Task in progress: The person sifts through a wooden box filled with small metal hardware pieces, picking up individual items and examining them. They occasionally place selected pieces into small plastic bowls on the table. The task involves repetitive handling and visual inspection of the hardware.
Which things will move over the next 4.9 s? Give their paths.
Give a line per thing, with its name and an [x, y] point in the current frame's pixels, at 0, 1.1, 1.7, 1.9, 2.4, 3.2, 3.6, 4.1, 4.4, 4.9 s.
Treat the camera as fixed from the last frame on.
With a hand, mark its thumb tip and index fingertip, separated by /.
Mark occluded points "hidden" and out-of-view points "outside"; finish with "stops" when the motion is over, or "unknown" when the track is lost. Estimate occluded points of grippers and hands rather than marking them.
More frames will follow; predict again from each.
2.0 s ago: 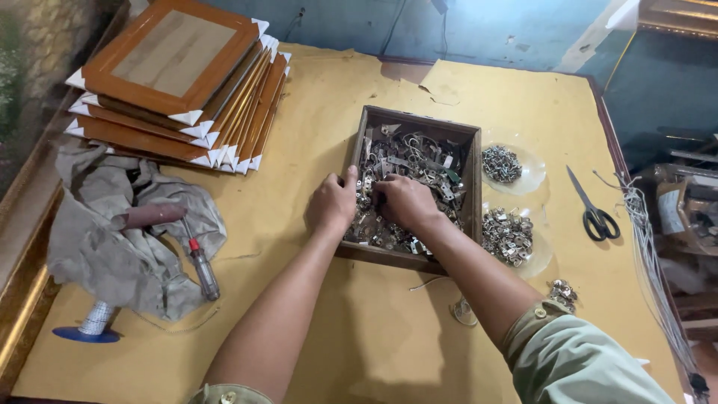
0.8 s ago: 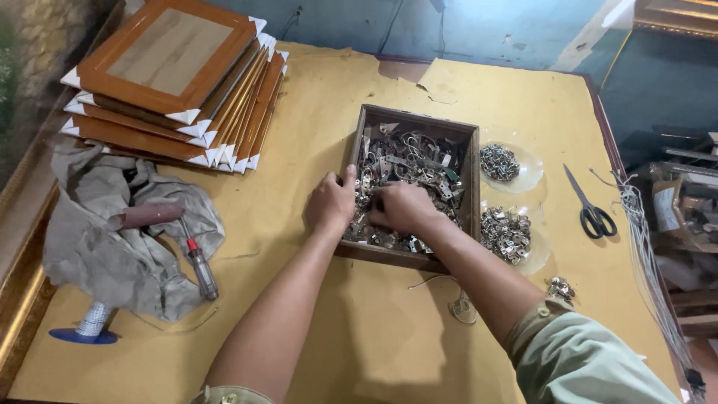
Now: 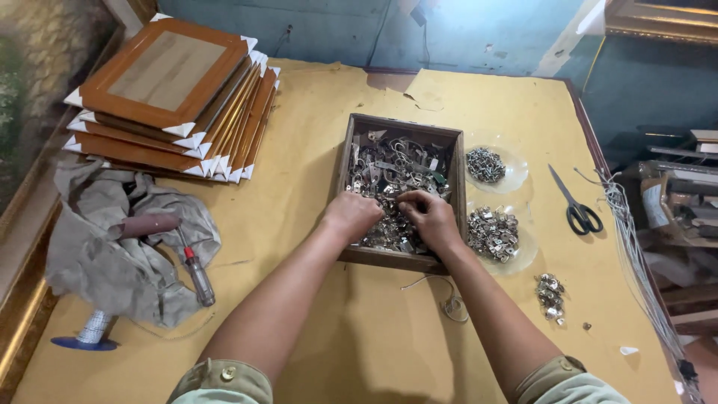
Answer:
left hand: [367, 215]/[370, 221] [391, 215]/[398, 208] [391, 217]/[397, 203] [389, 221]/[393, 200] [388, 219]/[389, 193] [386, 215]/[385, 183] [390, 215]/[386, 182] [390, 210]/[384, 181] [388, 207]/[377, 175] [393, 210]/[388, 185]

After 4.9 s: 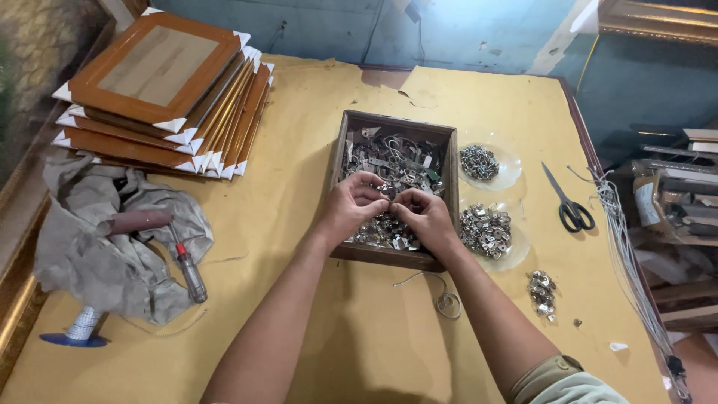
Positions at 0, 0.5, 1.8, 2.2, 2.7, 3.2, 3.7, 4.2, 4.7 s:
left hand: [387, 206]/[383, 182] [381, 203]/[375, 183] [373, 182]/[369, 186] [373, 211]/[375, 213] [364, 195]/[369, 194] [368, 218]/[362, 217] [380, 219]/[384, 220] [384, 226]/[387, 227] [385, 223]/[388, 221]
right hand: [391, 205]/[392, 201] [393, 203]/[392, 200] [450, 202]/[462, 216] [405, 219]/[413, 221] stops

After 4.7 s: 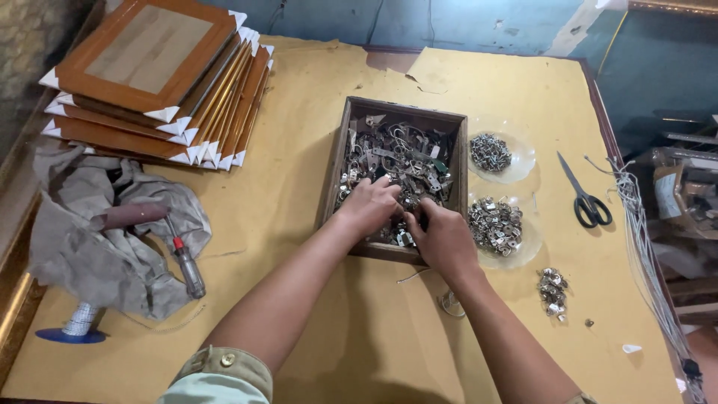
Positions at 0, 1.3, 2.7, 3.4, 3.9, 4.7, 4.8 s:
left hand: [388, 215]/[391, 214] [405, 214]/[411, 197] [403, 215]/[405, 193] [389, 206]/[395, 205] [405, 213]/[417, 204] [412, 211]/[413, 211] [411, 212]/[413, 211]
right hand: [408, 218]/[417, 220] [411, 210]/[410, 204] [415, 209]/[414, 207] [423, 207]/[414, 197] [427, 212]/[419, 205] [420, 212]/[418, 206] [421, 214]/[421, 208]

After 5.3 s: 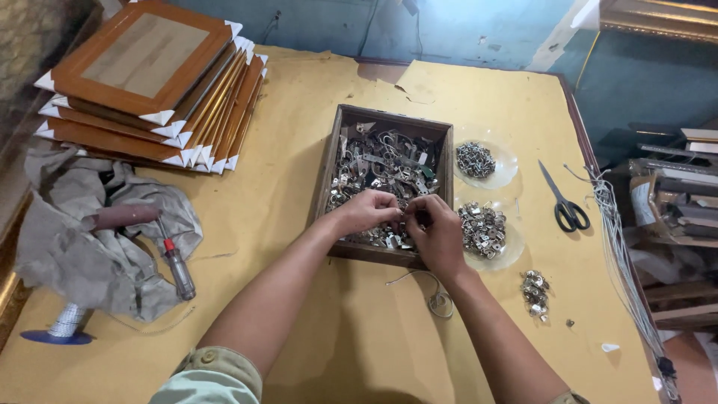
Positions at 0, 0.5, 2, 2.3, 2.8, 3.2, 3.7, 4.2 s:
left hand: [401, 214]/[398, 220] [400, 212]/[402, 218] [400, 217]/[397, 220] [400, 220]/[399, 220] [401, 217]/[401, 218] [400, 213]/[402, 213] [399, 211]/[403, 205] [400, 210]/[404, 206]
right hand: [409, 216]/[409, 213] [407, 216]/[410, 218] [407, 214]/[419, 207] [409, 217]/[429, 213] [408, 217]/[421, 218] [406, 213]/[410, 200] stops

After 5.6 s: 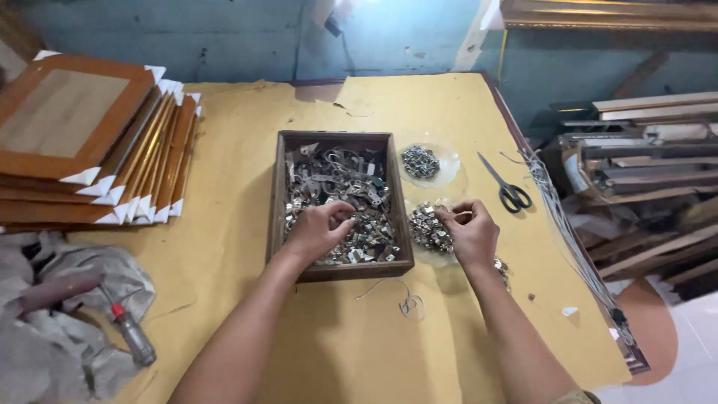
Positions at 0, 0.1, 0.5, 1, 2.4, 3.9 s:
small metal hanger clip: [440, 210] [463, 209] hidden hidden hidden hidden
left hand: [352, 226]/[354, 213] [350, 228]/[354, 218] [341, 235]/[347, 222] [321, 228]/[329, 220] [319, 232]/[333, 232] [326, 224]/[336, 215]
right hand: [435, 213]/[454, 212] [459, 205]/[469, 216] [384, 220]/[382, 218] [360, 234]/[340, 226] [368, 241]/[365, 238] [359, 223]/[355, 218]

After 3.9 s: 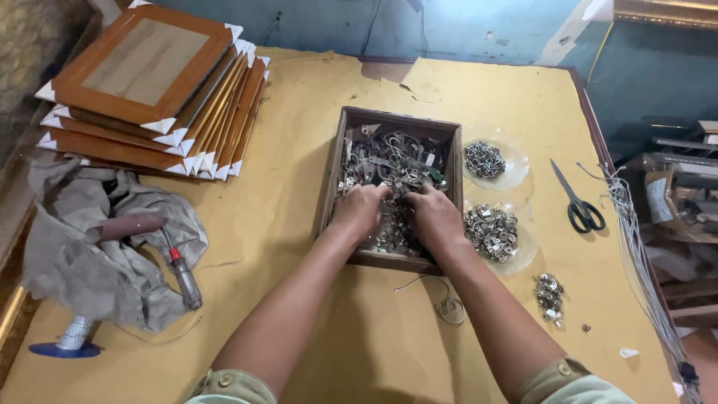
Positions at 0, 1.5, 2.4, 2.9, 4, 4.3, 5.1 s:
small metal hardware piece: hidden [403, 198] [401, 199] [403, 202] [408, 196] [491, 202] hidden
left hand: [377, 209]/[389, 201] [398, 204]/[404, 194] [398, 201]/[405, 192] [399, 205]/[405, 196] [400, 199]/[403, 194] [395, 207]/[400, 194] [374, 207]/[373, 205]
right hand: [411, 214]/[408, 208] [404, 201]/[407, 185] [398, 203]/[399, 193] [401, 204]/[403, 196] [412, 199]/[410, 194] [494, 210]/[492, 202] [431, 225]/[419, 220]

